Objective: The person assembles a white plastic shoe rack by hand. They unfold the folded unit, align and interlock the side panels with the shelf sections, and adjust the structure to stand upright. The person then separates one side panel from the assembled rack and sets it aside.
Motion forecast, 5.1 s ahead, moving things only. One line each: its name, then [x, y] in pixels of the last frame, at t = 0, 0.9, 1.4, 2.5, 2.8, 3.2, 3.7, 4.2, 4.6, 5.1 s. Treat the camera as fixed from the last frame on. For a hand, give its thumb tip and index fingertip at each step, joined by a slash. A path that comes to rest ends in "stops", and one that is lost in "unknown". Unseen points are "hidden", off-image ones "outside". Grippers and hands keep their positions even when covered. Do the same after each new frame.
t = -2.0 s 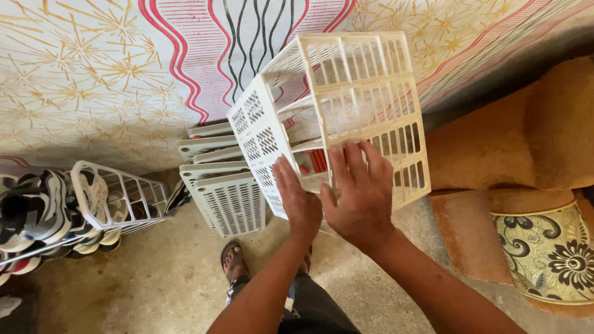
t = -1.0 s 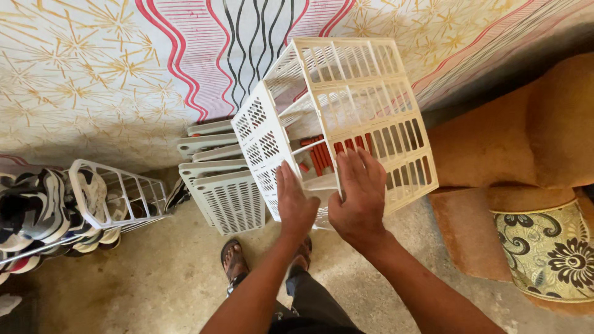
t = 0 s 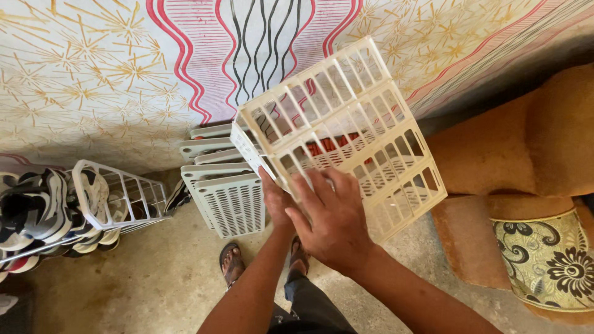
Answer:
white plastic rack frame with slotted dividers: [336, 144] [257, 165] [207, 149] [267, 166] [271, 161] [284, 151] [296, 171] [285, 179] [284, 185] [295, 177]
white plastic panel with diagonal slots: [249, 150] [342, 223] [347, 209] [369, 209] [377, 206] [383, 194] [399, 212] [374, 207] [366, 210] [391, 213]
left hand: [287, 175]/[268, 167] [264, 193]/[285, 198] [168, 176]/[210, 152] [227, 156]/[229, 159] [227, 149]/[219, 151] [284, 263]/[287, 267] [301, 238]/[301, 234] [311, 186]/[312, 184] [306, 183]/[309, 181] [299, 188]/[300, 197]
right hand: [292, 210]/[298, 177] [386, 216]/[364, 220] [391, 213]/[379, 207] [402, 220]/[391, 222] [407, 219]/[398, 218] [406, 206]/[397, 203] [414, 236]/[405, 233] [382, 237]/[376, 238] [380, 240]/[376, 234] [406, 235]/[398, 229]

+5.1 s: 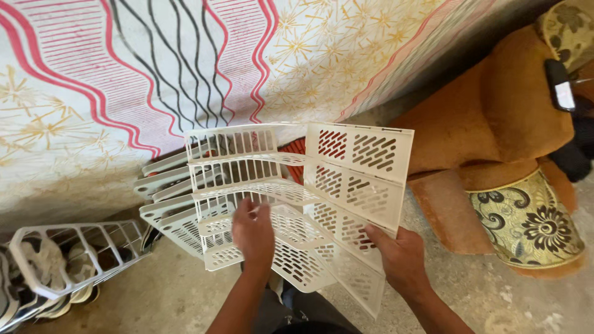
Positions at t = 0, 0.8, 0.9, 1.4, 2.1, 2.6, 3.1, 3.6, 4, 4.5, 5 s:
white plastic rack frame with slotted dividers: [252, 195] [275, 190] [275, 192] [297, 180] [310, 168] [299, 197] [297, 183] [296, 162] [301, 170] [284, 165] [275, 189]
white plastic panel with diagonal slots: [353, 209] [368, 202] [372, 196] [399, 193] [394, 177] [376, 198] [380, 198] [386, 179] [397, 186] [401, 195] [385, 209]
left hand: [265, 202]/[269, 210] [296, 218]/[295, 218] [298, 216]/[297, 217] [312, 206]/[308, 205] [291, 221]/[282, 231] [296, 246]/[292, 250] [297, 245]/[293, 244] [299, 223]/[297, 222] [293, 195]/[295, 201] [298, 205]/[295, 203] [287, 217]/[281, 213]
right hand: [370, 227]/[363, 223] [382, 225]/[375, 222] [388, 221]/[380, 220] [414, 218]/[402, 218] [395, 239]/[380, 235] [383, 263]/[371, 260] [391, 270]/[376, 269] [395, 253]/[381, 250] [410, 264]/[396, 257] [416, 241]/[401, 236] [396, 254]/[382, 246]

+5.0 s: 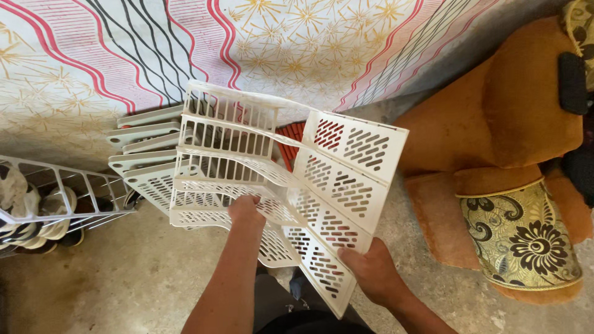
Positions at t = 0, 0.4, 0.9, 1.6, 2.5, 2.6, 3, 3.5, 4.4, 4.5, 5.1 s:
white plastic rack frame with slotted dividers: [237, 167] [238, 173] [232, 177] [222, 176] [237, 182] [239, 181] [250, 174] [259, 176] [257, 163] [257, 162] [253, 160]
white plastic panel with diagonal slots: [340, 202] [337, 208] [342, 207] [342, 228] [369, 236] [369, 236] [376, 239] [384, 237] [398, 241] [400, 241] [392, 238]
left hand: [254, 199]/[250, 195] [256, 207]/[249, 204] [249, 200]/[245, 197] [246, 228]/[240, 222] [255, 235]/[248, 230] [256, 235]/[250, 230] [260, 233]/[253, 225] [263, 230]/[260, 224] [262, 221]/[258, 214] [262, 220]/[260, 213] [250, 211]/[248, 210]
right hand: [341, 252]/[331, 241] [340, 260]/[329, 248] [346, 265]/[334, 247] [351, 267]/[338, 247] [388, 277]/[374, 252] [387, 276]/[374, 253] [391, 278]/[377, 254] [403, 286]/[385, 253] [421, 289]/[406, 259] [422, 289]/[407, 260] [412, 285]/[398, 257]

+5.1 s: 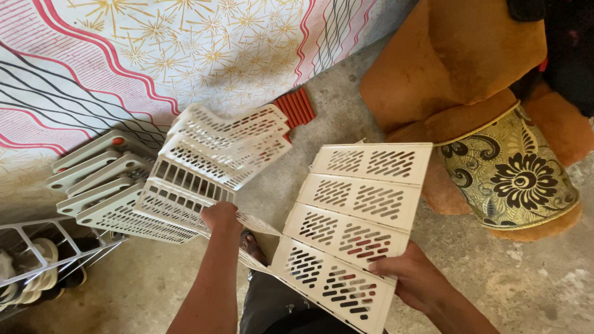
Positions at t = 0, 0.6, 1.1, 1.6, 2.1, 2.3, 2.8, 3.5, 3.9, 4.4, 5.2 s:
white plastic rack frame with slotted dividers: [206, 169] [208, 168] [192, 130] [189, 138] [177, 130] [175, 133] [215, 131] [268, 135] [258, 134] [254, 154] [245, 168]
white plastic panel with diagonal slots: [351, 221] [341, 212] [315, 189] [297, 199] [281, 208] [284, 212] [332, 173] [381, 146] [387, 142] [376, 118] [365, 99]
left hand: [230, 215]/[230, 214] [233, 219]/[232, 212] [209, 174]/[207, 169] [215, 181]/[212, 172] [216, 187]/[212, 173] [215, 182]/[211, 167] [241, 181]/[241, 174] [289, 188]/[284, 177] [285, 185]/[281, 175] [284, 196]/[279, 191] [280, 213]/[275, 211]
right hand: [374, 267]/[363, 238] [359, 251]/[347, 226] [317, 223]/[301, 204] [312, 234]/[294, 217] [305, 232]/[297, 219] [311, 246]/[304, 220] [347, 204]/[336, 202] [386, 173]/[381, 174] [396, 160]/[391, 156] [384, 136]/[380, 136] [376, 115]/[378, 118]

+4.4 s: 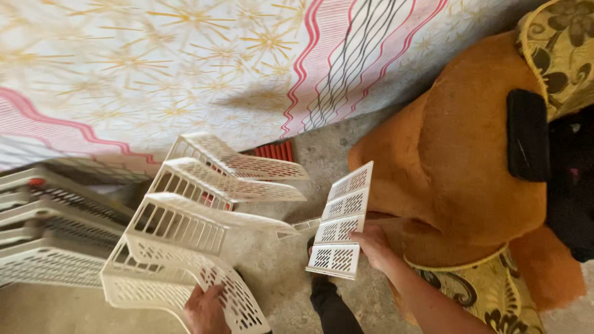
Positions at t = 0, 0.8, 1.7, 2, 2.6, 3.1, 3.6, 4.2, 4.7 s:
white plastic rack frame with slotted dividers: [200, 227] [202, 218] [219, 211] [236, 209] [244, 202] [257, 202] [205, 220] [214, 227] [226, 226]
white plastic panel with diagonal slots: [342, 220] [345, 182] [345, 175] stops
left hand: [219, 287]/[217, 276] [225, 281]/[222, 274] [239, 275]/[235, 270] [256, 266]/[252, 258] [261, 266]/[246, 246] [258, 272]/[247, 249] [107, 271]/[99, 231] [120, 247]/[138, 218] [141, 250]/[152, 221]
right hand: [350, 233]/[347, 231] [353, 196]/[355, 198] [362, 197]/[362, 193] [338, 217]/[342, 219] [217, 241]/[235, 209] [220, 211]/[222, 207] [197, 251]/[205, 250] [182, 259]/[171, 241] [203, 255]/[214, 243]

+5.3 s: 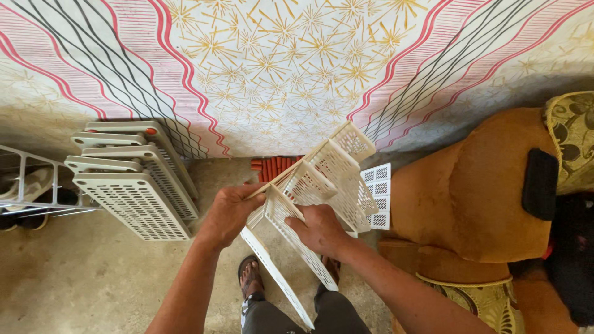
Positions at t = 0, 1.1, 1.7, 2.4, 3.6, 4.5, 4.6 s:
white plastic rack frame with slotted dividers: [311, 199] [326, 217] [323, 211] [299, 205] [345, 206] [330, 205] [324, 202]
left hand: [265, 199]/[271, 185] [287, 224]/[289, 211] [283, 219]/[284, 207] [271, 213]/[275, 201] [293, 225]/[307, 209] [284, 226]/[297, 208] [280, 222]/[295, 206]
right hand: [287, 220]/[289, 215] [297, 227]/[303, 232] [295, 222]/[301, 226] [284, 215]/[292, 218] [308, 228]/[311, 230] [305, 239]/[310, 223] [284, 268]/[295, 255]

